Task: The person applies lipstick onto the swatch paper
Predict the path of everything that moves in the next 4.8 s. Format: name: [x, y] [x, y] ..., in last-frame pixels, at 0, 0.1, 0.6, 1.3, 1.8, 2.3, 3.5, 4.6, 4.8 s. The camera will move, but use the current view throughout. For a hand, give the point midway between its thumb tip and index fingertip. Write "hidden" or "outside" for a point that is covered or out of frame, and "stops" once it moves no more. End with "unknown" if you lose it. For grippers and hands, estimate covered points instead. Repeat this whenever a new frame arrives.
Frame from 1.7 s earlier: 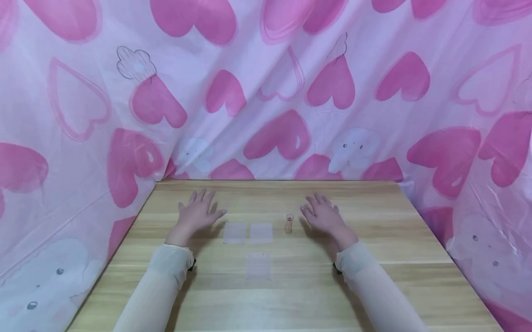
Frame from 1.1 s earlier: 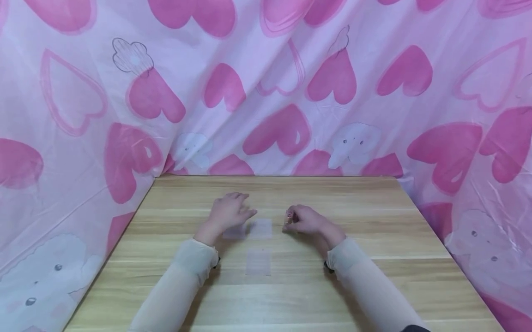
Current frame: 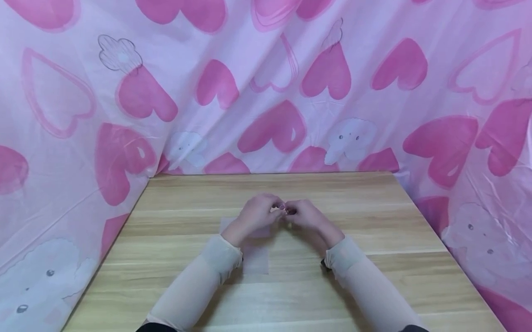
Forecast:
rose-gold lipstick tube: [288, 211] [288, 211] [300, 200] [296, 192] [275, 191] [270, 190] [267, 191] [263, 194] [259, 195]
left hand: [286, 211] [286, 208] [282, 212] [287, 202] [275, 187] [269, 185] [268, 184] [253, 192] [239, 201]
right hand: [283, 217] [284, 218] [296, 208] [292, 195] [273, 194] [269, 194] [266, 197] [263, 199] [259, 200]

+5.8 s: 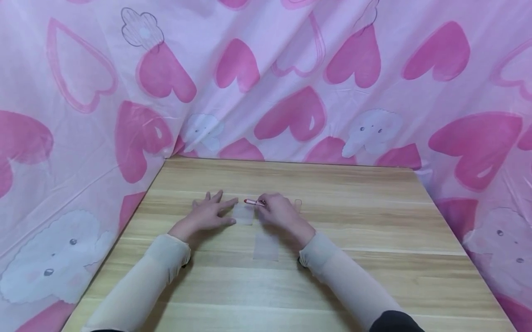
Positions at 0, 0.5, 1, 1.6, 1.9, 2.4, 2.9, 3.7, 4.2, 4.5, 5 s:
rose-gold lipstick tube: [255, 203] [254, 204] [253, 207] [251, 213] [250, 217] [249, 219] [253, 209] [274, 206] [278, 208] stops
right hand: [257, 207] [255, 207] [254, 208] [249, 216] [249, 220] [250, 221] [254, 212] [274, 210] [280, 213] stops

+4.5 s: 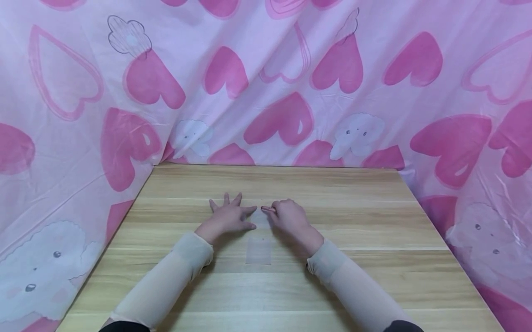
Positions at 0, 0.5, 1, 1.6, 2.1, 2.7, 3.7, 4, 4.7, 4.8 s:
rose-gold lipstick tube: [270, 210] [270, 210] [269, 213] [269, 219] [269, 219] [272, 225] [270, 232] [269, 233] [268, 239] [268, 241]
right hand: [271, 214] [271, 214] [271, 217] [270, 223] [270, 222] [275, 230] [272, 236] [271, 237] [268, 243] [269, 245]

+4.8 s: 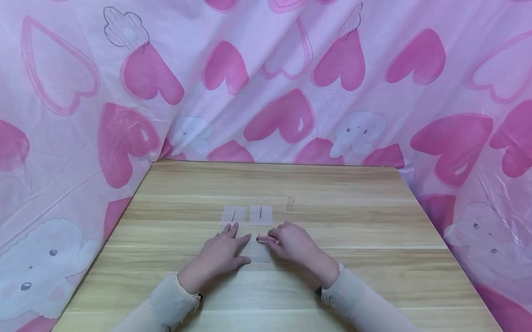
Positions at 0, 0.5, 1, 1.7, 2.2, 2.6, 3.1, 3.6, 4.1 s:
rose-gold lipstick tube: [268, 240] [267, 242] [267, 244] [268, 228] [270, 210] [275, 214] [272, 211] stops
left hand: [250, 249] [250, 250] [250, 250] [254, 240] [272, 207] [281, 212] stops
right hand: [268, 243] [268, 246] [266, 246] [268, 233] [271, 215] [274, 220] [271, 215] [271, 219] [270, 225]

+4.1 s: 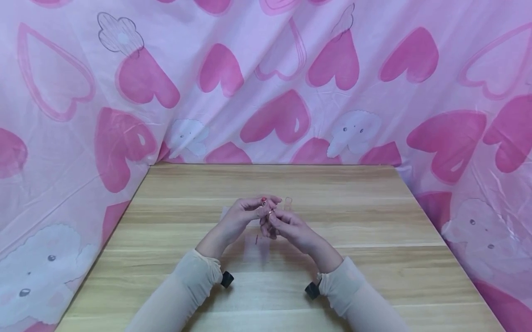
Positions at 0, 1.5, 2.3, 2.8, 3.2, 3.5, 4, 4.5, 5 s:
rose-gold lipstick tube: [270, 210] [275, 202] [297, 196] [307, 198] [302, 199] [299, 199] [295, 204] [288, 205] [287, 205]
clear lipstick cap: [288, 203] hidden hidden [294, 203] [288, 205] [282, 199] [279, 186] [282, 193] [284, 198]
left hand: [275, 209] [279, 197] [288, 209] [295, 202] [290, 204] [288, 194] [277, 178] [282, 186] [287, 192]
right hand: [267, 225] [271, 205] [291, 202] [301, 204] [296, 206] [294, 205] [290, 209] [283, 211] [282, 210]

